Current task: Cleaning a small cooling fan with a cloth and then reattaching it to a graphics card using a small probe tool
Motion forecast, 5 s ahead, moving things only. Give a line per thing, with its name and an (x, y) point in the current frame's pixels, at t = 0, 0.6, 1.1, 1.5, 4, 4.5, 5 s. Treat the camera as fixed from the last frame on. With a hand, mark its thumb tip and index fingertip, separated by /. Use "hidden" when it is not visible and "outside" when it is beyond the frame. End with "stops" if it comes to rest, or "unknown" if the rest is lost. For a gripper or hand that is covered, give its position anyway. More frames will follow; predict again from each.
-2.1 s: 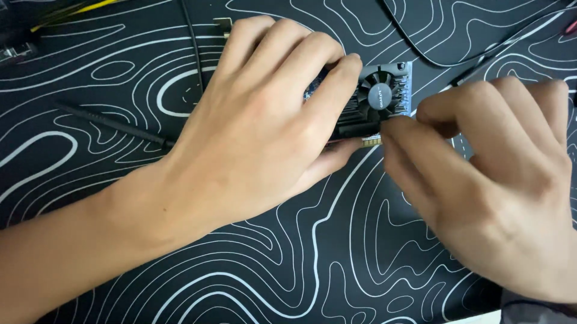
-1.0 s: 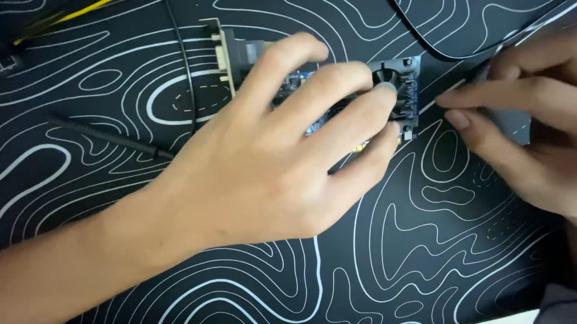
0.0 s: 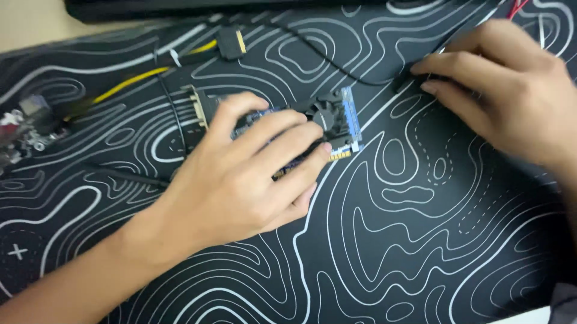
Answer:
thin black-handled precision screwdriver: (419, 67) (419, 90) (415, 94) (423, 96) hidden hidden hidden
left hand: (314, 167)/(321, 151) (321, 172)/(297, 167) (319, 165)/(307, 157) (318, 166)/(308, 156) (316, 145)/(318, 109) (313, 145)/(321, 103) (318, 139)/(315, 127)
right hand: (425, 83)/(417, 68) (421, 110)/(411, 94) (424, 110)/(416, 92) (417, 113)/(417, 103) unknown

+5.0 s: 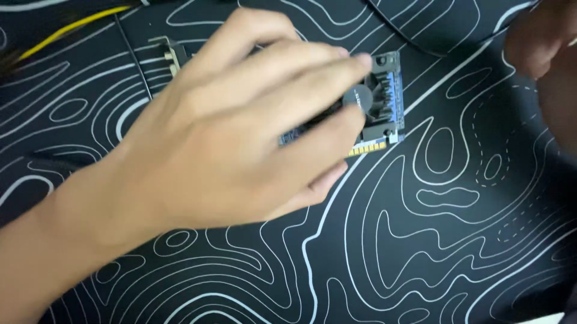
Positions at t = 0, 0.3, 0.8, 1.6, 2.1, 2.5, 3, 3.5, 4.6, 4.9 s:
small blue graphics card with black fan: (290, 103) (293, 103) (292, 101) (298, 105) (304, 116) (309, 119) (298, 121) stops
thin black-handled precision screwdriver: hidden (545, 40) (492, 60) (409, 146) (416, 149) (425, 145) (408, 128) (404, 141) (402, 145) (406, 144)
left hand: (354, 122)/(351, 104) (363, 147)/(356, 131) (348, 134)/(342, 128) (355, 153)/(353, 136) (354, 164)/(358, 142) (346, 171)/(356, 142) (342, 169)/(352, 142) (343, 163)/(351, 145) (346, 164)/(353, 143) (344, 168)/(352, 144)

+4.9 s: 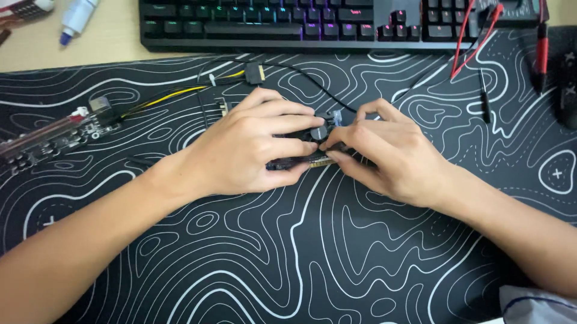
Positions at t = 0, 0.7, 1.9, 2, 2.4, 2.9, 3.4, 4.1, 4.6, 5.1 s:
thin black-handled precision screwdriver: (337, 148) (338, 146) (341, 144) (342, 143) (338, 145) (339, 146) (343, 144) (349, 137) (343, 144) (340, 147)
right hand: (331, 153)/(331, 143) (335, 152)/(335, 139) (335, 148)/(343, 139) (335, 148)/(342, 138) (333, 148)/(338, 141) (332, 149)/(335, 140) (337, 147)/(340, 140) (338, 142)/(346, 132) (335, 146)/(345, 140) (332, 148)/(337, 142)

